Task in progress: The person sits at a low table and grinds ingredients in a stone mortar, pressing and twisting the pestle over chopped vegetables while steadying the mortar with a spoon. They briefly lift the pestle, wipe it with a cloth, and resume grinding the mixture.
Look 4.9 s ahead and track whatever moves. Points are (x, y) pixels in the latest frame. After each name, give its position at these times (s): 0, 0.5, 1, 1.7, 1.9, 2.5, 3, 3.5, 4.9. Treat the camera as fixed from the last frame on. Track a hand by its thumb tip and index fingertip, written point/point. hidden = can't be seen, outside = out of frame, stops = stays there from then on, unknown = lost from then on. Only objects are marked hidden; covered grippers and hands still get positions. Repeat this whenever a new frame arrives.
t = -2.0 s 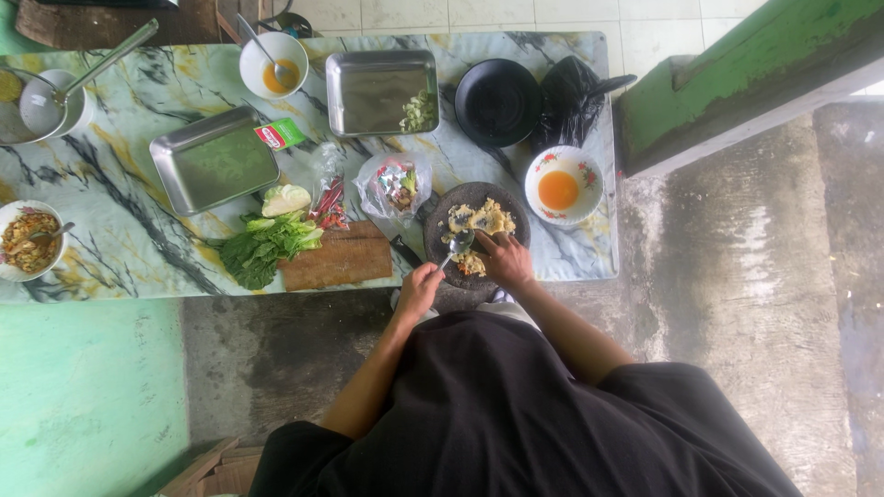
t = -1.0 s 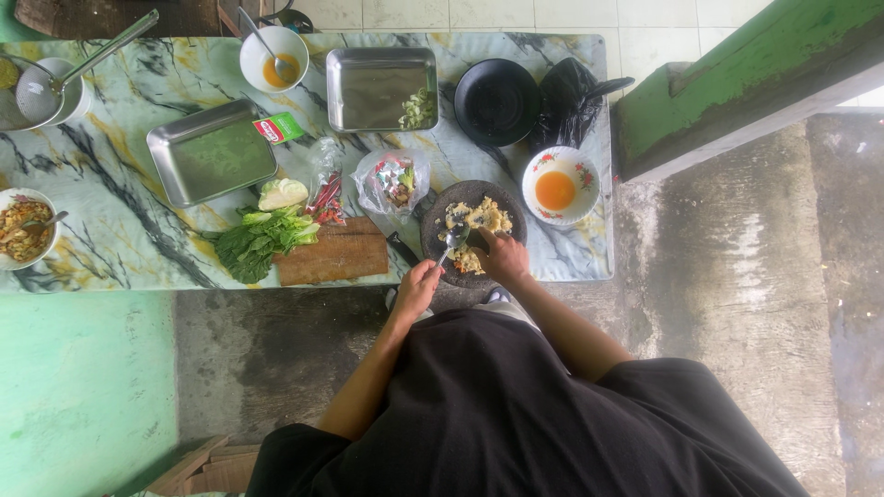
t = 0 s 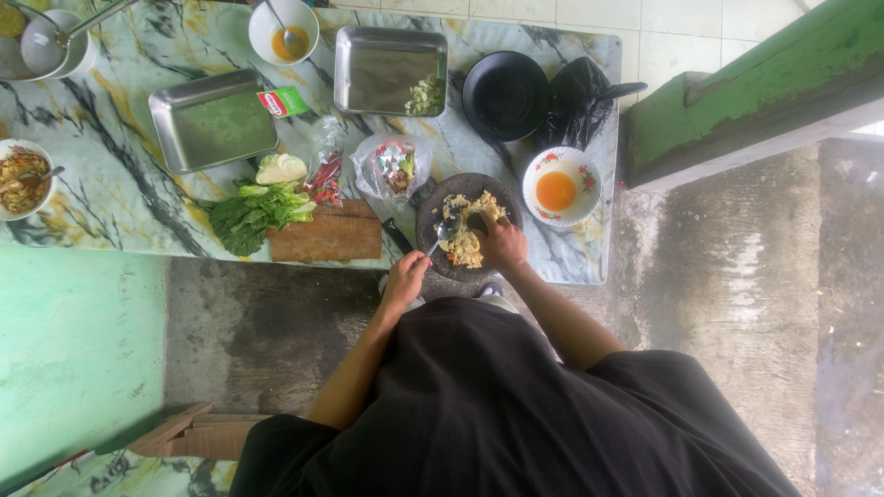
dark stone pestle: (478, 222) (477, 224) (471, 229) (467, 232) (472, 225) (469, 232) (467, 231) (477, 217) (452, 235)
metal spoon: (438, 240) (433, 241) (437, 237) (435, 233) (438, 233) (441, 232) (439, 232) (431, 234) (412, 235)
left hand: (431, 254)/(433, 262) (425, 256)/(428, 262) (431, 249)/(432, 255) (427, 246)/(428, 252) (428, 246)/(429, 253) (433, 246)/(435, 253) (432, 245)/(433, 252) (423, 248)/(425, 255) (405, 254)/(409, 260)
right hand: (471, 228)/(476, 204) (470, 218)/(472, 210) (464, 235)/(470, 215) (457, 236)/(463, 211) (459, 221)/(471, 217) (458, 235)/(471, 221) (453, 234)/(462, 210) (468, 215)/(477, 206) (446, 242)/(443, 226)

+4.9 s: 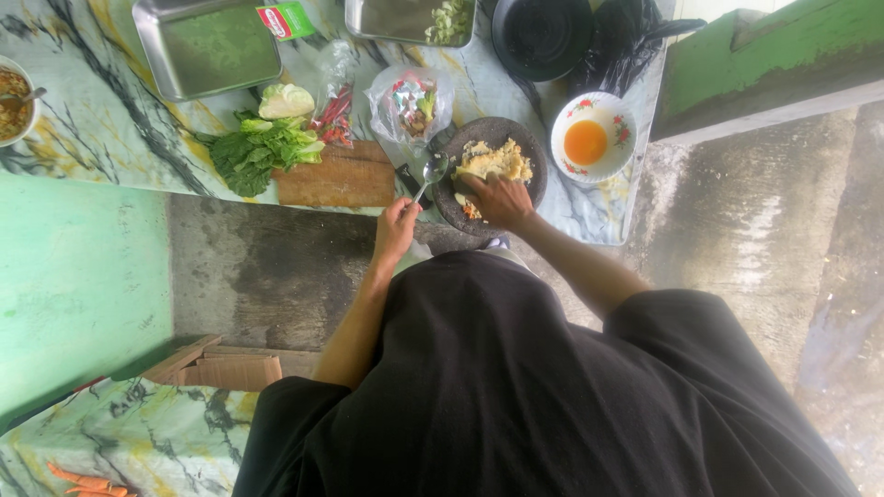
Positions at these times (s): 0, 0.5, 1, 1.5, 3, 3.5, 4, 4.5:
dark stone pestle: (467, 185) (471, 163) (483, 168) (463, 168) (485, 158) (471, 146) (480, 149) (486, 179)
metal spoon: (425, 182) (426, 182) (432, 182) (428, 183) (425, 180) (422, 182) (421, 181) (437, 202)
right hand: (461, 192)/(458, 175) (462, 165)/(467, 145) (472, 169)/(476, 154) (454, 177)/(455, 151) (474, 165)/(478, 143) (467, 151)/(470, 132) (470, 149)/(475, 132) (485, 191)/(479, 168)

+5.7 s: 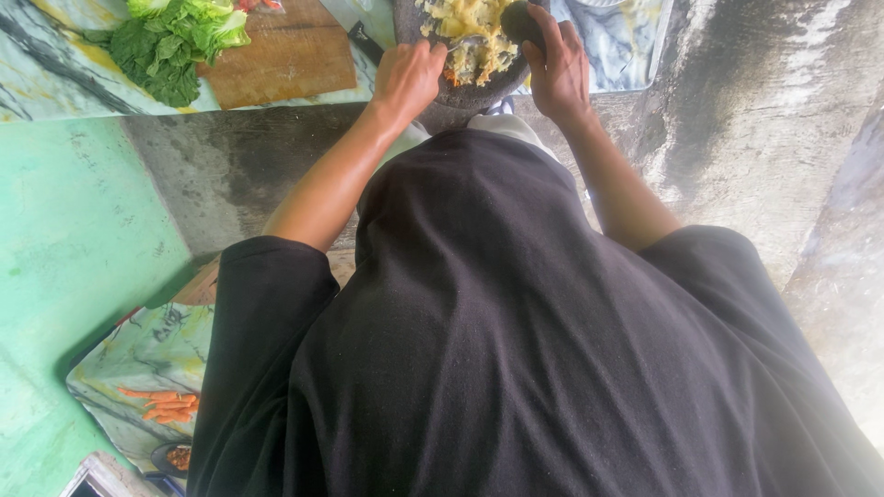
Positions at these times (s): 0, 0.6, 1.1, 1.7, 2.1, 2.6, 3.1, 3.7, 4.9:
dark stone pestle: (522, 25) (523, 26) (483, 13) (472, 2) (458, 28) (461, 26) (456, 28) (450, 11) (467, 12)
metal spoon: (457, 43) (457, 32) (418, 52) (404, 43) (398, 54) stops
left hand: (434, 51)/(437, 51) (437, 35)/(440, 39) (400, 54)/(410, 59) (391, 57)/(391, 60) (383, 70)/(388, 73) stops
right hand: (528, 45)/(535, 9) (529, 43)/(536, 9) (484, 20)/outside (471, 2)/outside (452, 51)/(445, 18) (463, 24)/(460, 7) (455, 32)/(459, 14) (445, 21)/outside (460, 3)/outside

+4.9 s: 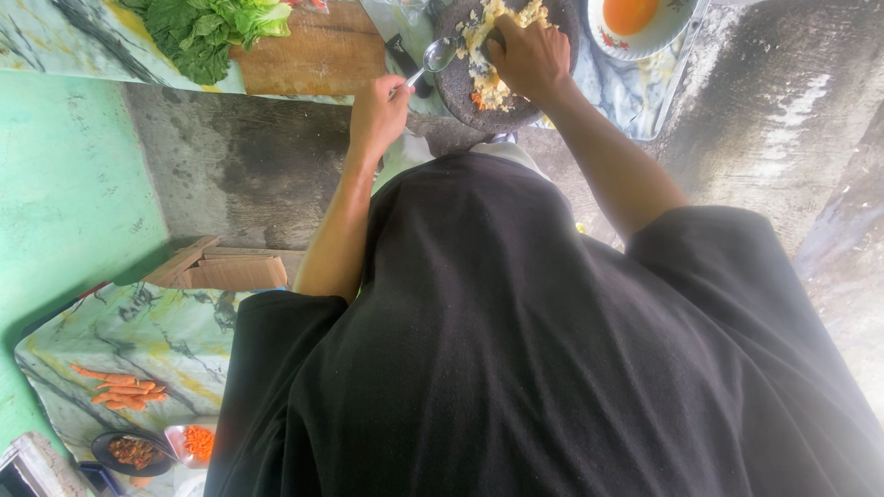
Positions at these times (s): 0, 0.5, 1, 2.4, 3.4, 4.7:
dark stone pestle: (496, 46) (486, 51) (484, 76) (495, 31) (490, 39) (525, 57)
metal spoon: (425, 68) (424, 71) (429, 70) (428, 70) (422, 80) (445, 72)
right hand: (491, 36)/(498, 32) (483, 63)/(490, 41) (483, 95)/(479, 63) (491, 40)/(496, 13) (486, 44)/(492, 18) (524, 56)/(527, 36)

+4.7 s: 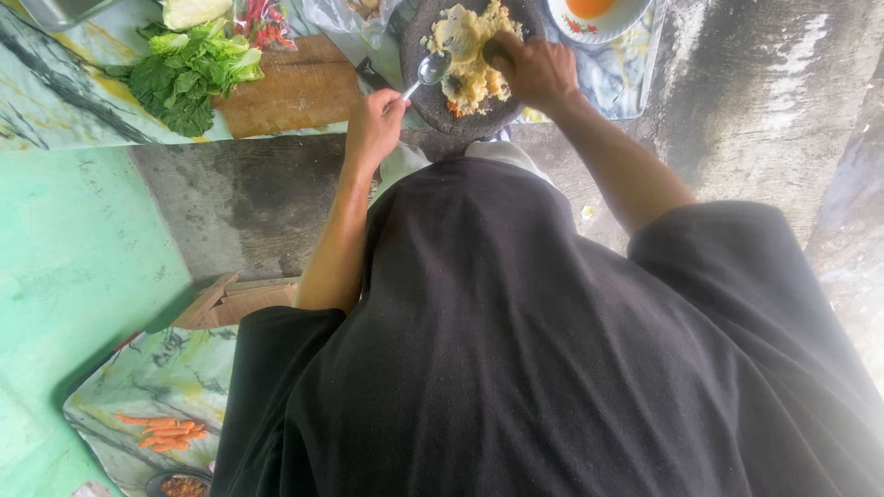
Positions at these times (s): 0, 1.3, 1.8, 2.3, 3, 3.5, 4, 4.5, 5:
dark stone pestle: (499, 52) (503, 89) (508, 89) (496, 40) (493, 11) (480, 44) (503, 8) (522, 9) (478, 50)
metal spoon: (420, 81) (422, 83) (422, 86) (423, 86) (413, 90) (412, 86) (408, 82) (410, 87) (402, 86)
left hand: (403, 99)/(406, 102) (403, 101)/(407, 104) (405, 104)/(408, 107) (403, 104)/(409, 106) (396, 109)/(400, 111) (396, 106)/(399, 107) (394, 101)/(398, 102) (395, 104)/(399, 107) (385, 109)/(390, 111)
right hand: (497, 51)/(497, 31) (502, 100)/(488, 83) (511, 94)/(496, 80) (502, 43)/(498, 19) outside (478, 38)/(478, 22) outside (510, 3)/outside (476, 55)/(466, 38)

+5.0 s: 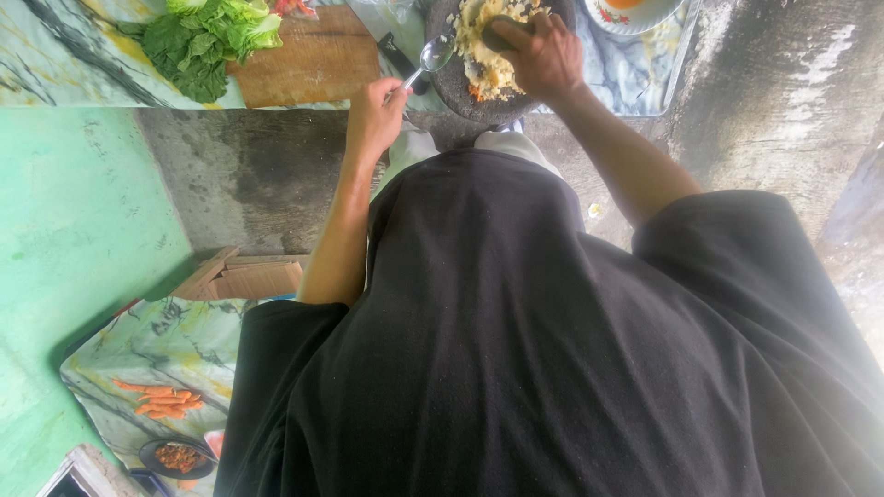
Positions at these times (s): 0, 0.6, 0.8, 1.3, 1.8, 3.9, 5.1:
dark stone pestle: (503, 36) (513, 59) (515, 45) (499, 41) (488, 9) hidden (498, 16)
right hand: (501, 41)/(492, 23) (511, 67)/(501, 51) (520, 45)/(512, 30) (496, 43)/(491, 25) (487, 13)/outside unknown

